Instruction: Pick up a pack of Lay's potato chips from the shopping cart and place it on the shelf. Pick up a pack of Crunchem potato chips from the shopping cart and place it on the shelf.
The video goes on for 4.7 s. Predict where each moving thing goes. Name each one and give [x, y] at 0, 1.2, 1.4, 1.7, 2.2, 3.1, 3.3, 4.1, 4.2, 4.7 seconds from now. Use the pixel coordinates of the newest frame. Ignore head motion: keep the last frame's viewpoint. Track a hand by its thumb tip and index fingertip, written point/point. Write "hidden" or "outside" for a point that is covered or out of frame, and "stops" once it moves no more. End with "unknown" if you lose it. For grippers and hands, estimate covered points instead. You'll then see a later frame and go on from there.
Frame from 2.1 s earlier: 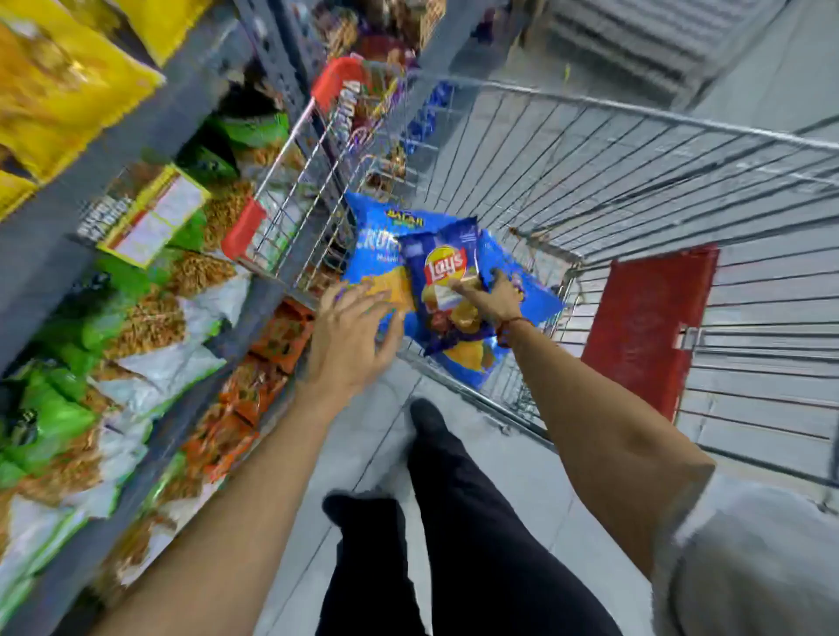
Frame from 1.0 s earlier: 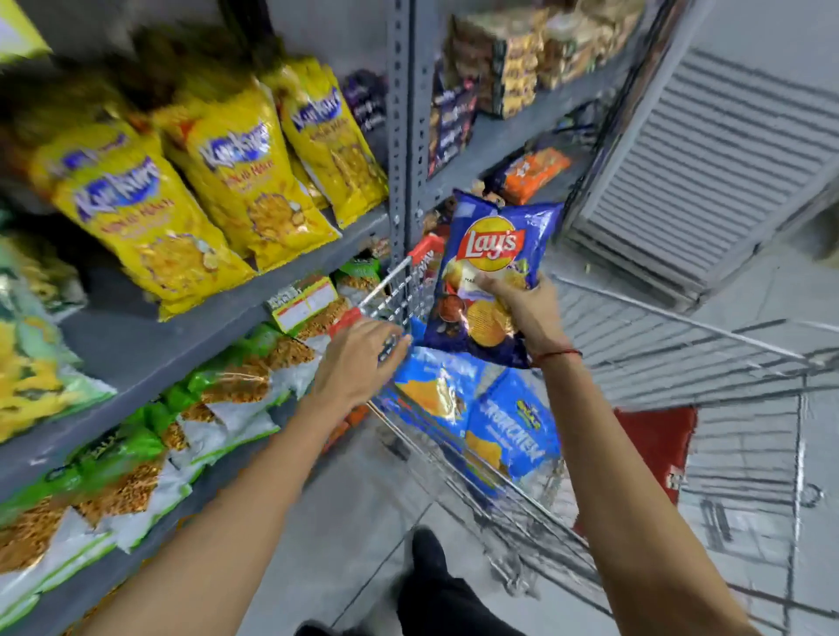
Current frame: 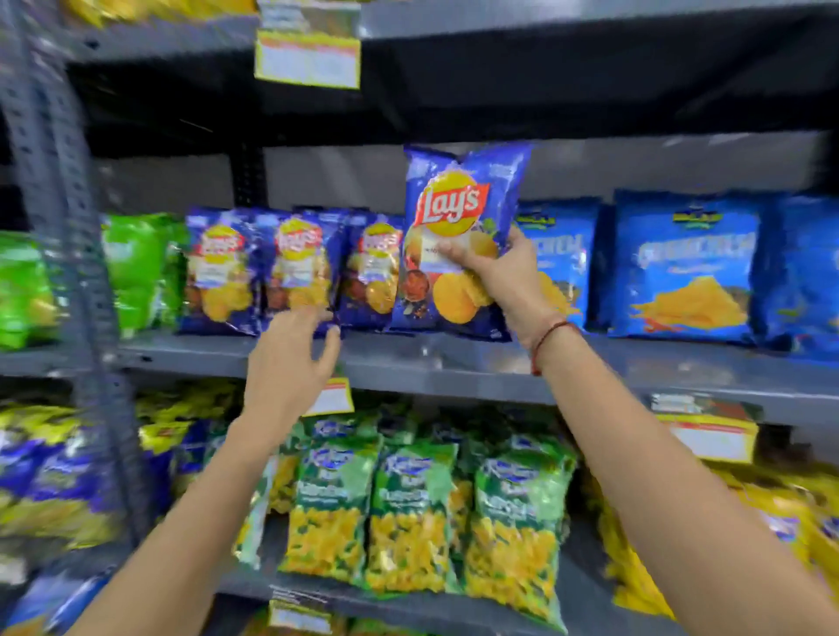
dark blue Lay's chips pack: [455, 240] [391, 287] stops
blue Balaji Crunchem chips pack: outside outside outside outside outside outside outside outside outside [744, 282]
left hand: [333, 331]/[325, 320] [334, 334]/[335, 344] [424, 339]/[423, 334] [697, 480]/[695, 474] outside outside outside outside outside [751, 288]/[707, 272]
right hand: [439, 251]/[464, 228] [414, 271]/[450, 263] [511, 304]/[535, 290] [815, 501]/outside outside outside outside outside outside [784, 256]/[803, 261]

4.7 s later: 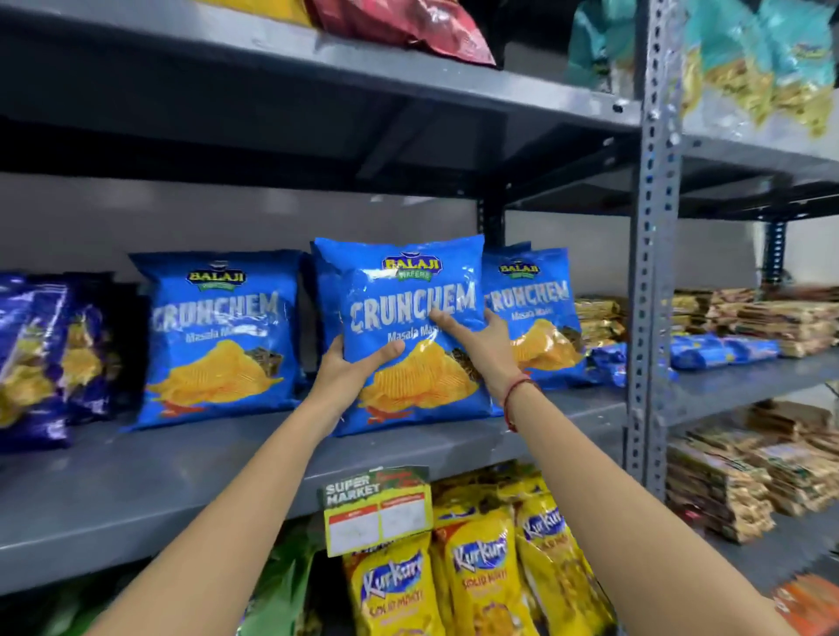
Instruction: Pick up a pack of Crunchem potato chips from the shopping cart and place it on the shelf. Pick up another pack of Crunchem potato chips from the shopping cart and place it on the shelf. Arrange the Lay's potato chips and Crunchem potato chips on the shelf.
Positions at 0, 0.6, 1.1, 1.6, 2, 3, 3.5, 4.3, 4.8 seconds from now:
blue Balaji Crunchem chips pack: outside outside outside outside outside [760, 538] [356, 293] [201, 356] [158, 366]
left hand: [404, 343]/[382, 327] [452, 378]/[429, 347] outside outside outside [704, 585]/[664, 515] [329, 345]/[290, 289] [182, 374]/[148, 356] [6, 422]/outside
right hand: [425, 309]/[457, 307] [536, 372]/[546, 365] outside outside outside [822, 544]/[838, 520] [391, 260]/[428, 240] [225, 316]/[276, 306] [141, 306]/[187, 281]

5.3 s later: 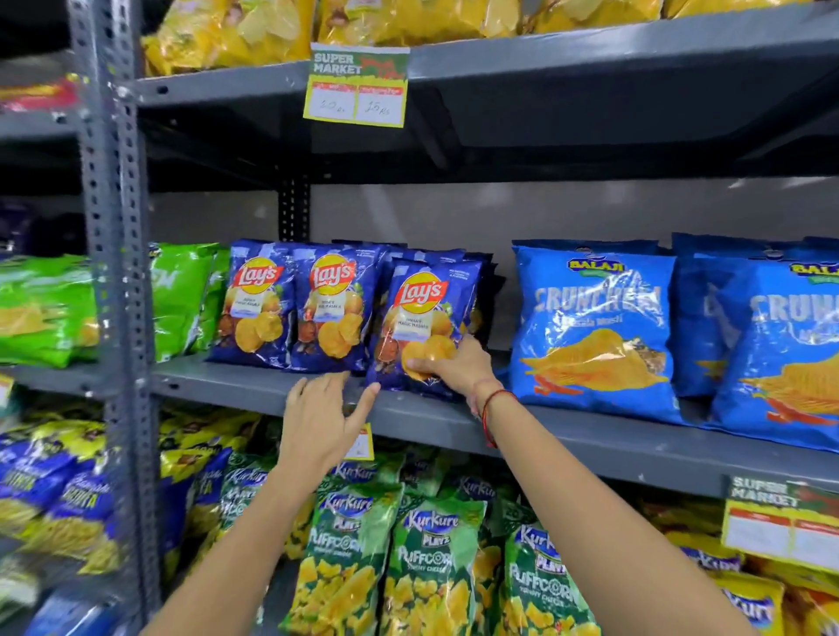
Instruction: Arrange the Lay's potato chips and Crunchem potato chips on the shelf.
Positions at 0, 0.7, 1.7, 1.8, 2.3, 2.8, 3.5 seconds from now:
dark blue Lay's chips pack: [422, 324] [412, 316] [404, 321] stops
blue Balaji Crunchem chips pack: [593, 330] [593, 330] [593, 330] [593, 330] [603, 313] [602, 319] [586, 324]
left hand: [375, 386]/[348, 380] [372, 384]/[354, 393] [501, 315]/[488, 308] [532, 306]/[504, 293] [559, 295]/[536, 300] [564, 286]/[517, 278] [797, 313]/[727, 329]
right hand: [403, 362]/[446, 338] [398, 356]/[453, 325] [610, 274]/[644, 269] [637, 286]/[682, 288] [621, 308]/[639, 308] [641, 308]/[693, 288] outside

